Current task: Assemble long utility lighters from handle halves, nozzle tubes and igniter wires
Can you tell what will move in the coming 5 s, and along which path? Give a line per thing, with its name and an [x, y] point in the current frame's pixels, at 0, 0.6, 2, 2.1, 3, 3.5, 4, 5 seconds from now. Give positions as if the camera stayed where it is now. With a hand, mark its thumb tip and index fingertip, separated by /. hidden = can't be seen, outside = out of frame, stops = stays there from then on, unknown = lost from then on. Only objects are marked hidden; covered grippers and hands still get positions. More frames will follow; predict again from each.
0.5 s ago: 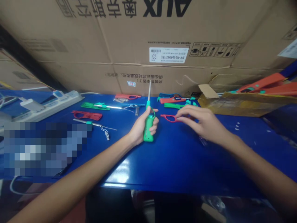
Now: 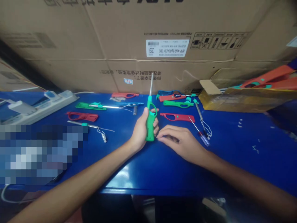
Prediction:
green utility lighter: [151, 116] [153, 115] [154, 115] [154, 115] [158, 114] [165, 119] [183, 138] [182, 137]
small screwdriver: [200, 134] [200, 134] [200, 134] [200, 134] [197, 116] [206, 119] [187, 145] [176, 140]
left hand: [148, 106]/[159, 111] [151, 108]/[160, 115] [161, 113]/[160, 119] [160, 112]/[161, 119] [168, 128]/[163, 118] [166, 125]/[171, 124] [173, 136]/[171, 142] [169, 140]/[168, 141]
right hand: [160, 140]/[158, 141] [157, 141]/[154, 143] [161, 137]/[158, 137] [162, 138]/[158, 135] [194, 123]/[199, 125] [196, 119]/[197, 113] [188, 148]/[188, 141] [176, 137]/[177, 135]

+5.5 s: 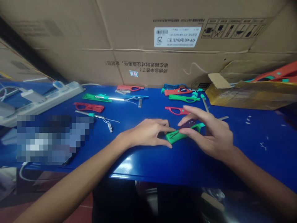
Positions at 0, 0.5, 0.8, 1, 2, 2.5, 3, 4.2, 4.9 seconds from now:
small screwdriver: [181, 129] [181, 129] [185, 128] [186, 127] [187, 127] [185, 126] [191, 129] [191, 129] [186, 128]
left hand: [174, 148]/[178, 136] [174, 149]/[175, 136] [175, 149]/[176, 135] [174, 149]/[175, 134] [175, 149]/[176, 134] [175, 149]/[175, 135] [175, 149]/[175, 134] [175, 148]/[172, 138] [175, 147]/[167, 140]
right hand: [181, 128]/[178, 110] [180, 135]/[173, 121] [179, 132]/[178, 117] [186, 125]/[174, 115] [181, 127]/[177, 111] [181, 124]/[179, 109] [180, 127]/[180, 114] [181, 125]/[178, 119] [183, 127]/[172, 117]

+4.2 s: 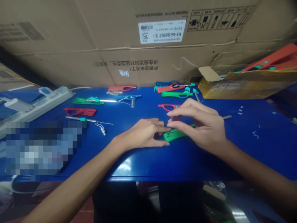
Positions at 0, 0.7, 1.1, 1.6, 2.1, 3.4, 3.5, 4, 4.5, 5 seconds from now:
green utility lighter: [187, 129] [185, 130] [187, 129] [186, 129] [185, 131] [194, 139] [193, 141] [185, 127] stops
small screwdriver: [174, 126] [168, 126] [170, 126] [170, 125] [169, 126] [167, 125] stops
left hand: [170, 145]/[167, 136] [169, 144]/[162, 138] [170, 145]/[163, 138] [170, 145]/[163, 138] [170, 145]/[161, 139] [169, 144]/[164, 140] [169, 144]/[164, 140] [172, 143]/[167, 137] stops
right hand: [171, 122]/[166, 116] [173, 123]/[160, 115] [171, 123]/[161, 109] [172, 126]/[163, 119] [174, 125]/[160, 118] [171, 130]/[163, 125] [172, 132]/[162, 126] [171, 127]/[165, 123] [172, 124]/[163, 116] [169, 127]/[166, 123]

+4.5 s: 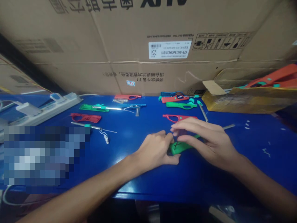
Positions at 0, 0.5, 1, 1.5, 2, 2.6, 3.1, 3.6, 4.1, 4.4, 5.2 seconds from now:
green utility lighter: [191, 141] [191, 139] [191, 136] [172, 115] [187, 106] [181, 117] [182, 115] [209, 91] [257, 80] [276, 75] [276, 75]
small screwdriver: [175, 136] [176, 137] [184, 132] [186, 135] [187, 138] stops
left hand: [177, 155]/[170, 146] [177, 155]/[171, 148] [177, 152]/[169, 143] [158, 115]/[156, 129] [177, 142]/[176, 144] [172, 137]/[174, 144] [172, 136]/[173, 144] [169, 133]/[170, 139] [170, 133]/[170, 139] [163, 125]/[165, 129] [149, 108]/[151, 106]
right hand: [180, 137]/[171, 129] [177, 141]/[175, 136] [178, 134]/[181, 124] [180, 137]/[174, 134] [184, 115]/[173, 115] [185, 121]/[187, 124] [185, 120]/[188, 118] [211, 100]/[209, 97] [263, 74]/[252, 72] [226, 89]/[214, 81] [185, 123]/[181, 118]

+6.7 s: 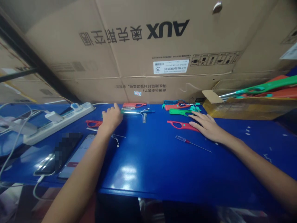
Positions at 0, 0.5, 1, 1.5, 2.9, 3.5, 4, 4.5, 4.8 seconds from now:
green handle half: [107, 108] [111, 101] [114, 94] [163, 129] [177, 142] stops
metal nozzle tube with igniter wires: [130, 112] [130, 112] [130, 112] [130, 112] [140, 114] [141, 111] [160, 116] [164, 127] [163, 128]
left hand: [121, 115]/[117, 107] [131, 112]/[127, 107] [121, 98]/[114, 89] [165, 112]/[163, 115] [145, 115]/[147, 115] [145, 112]/[145, 111] [161, 117]/[162, 116] [171, 130]/[171, 128] [170, 131]/[170, 129]
right hand: [190, 122]/[187, 116] [190, 122]/[187, 116] [190, 121]/[187, 114] [184, 134]/[179, 125] [185, 133]/[178, 125] [185, 133]/[178, 121] [189, 126]/[190, 104] [186, 131]/[180, 121] [187, 131]/[182, 124]

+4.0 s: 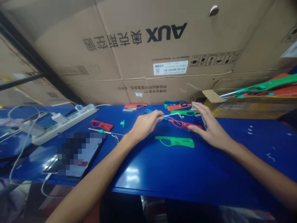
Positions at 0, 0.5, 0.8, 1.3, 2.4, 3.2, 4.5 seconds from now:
metal nozzle tube with igniter wires: [160, 116] [164, 127] [164, 128] [162, 127] [157, 132] [155, 136] [156, 138]
left hand: [162, 118]/[163, 117] [171, 130]/[172, 128] [170, 131]/[170, 129] [168, 130]/[167, 127] [158, 133]/[163, 133] [157, 139]/[158, 138] [158, 140]/[158, 141]
right hand: [189, 126]/[190, 104] [186, 131]/[180, 121] [187, 131]/[182, 124] [186, 132]/[183, 130] [176, 141]/[178, 140] [176, 145]/[177, 145] [176, 143]/[176, 143]

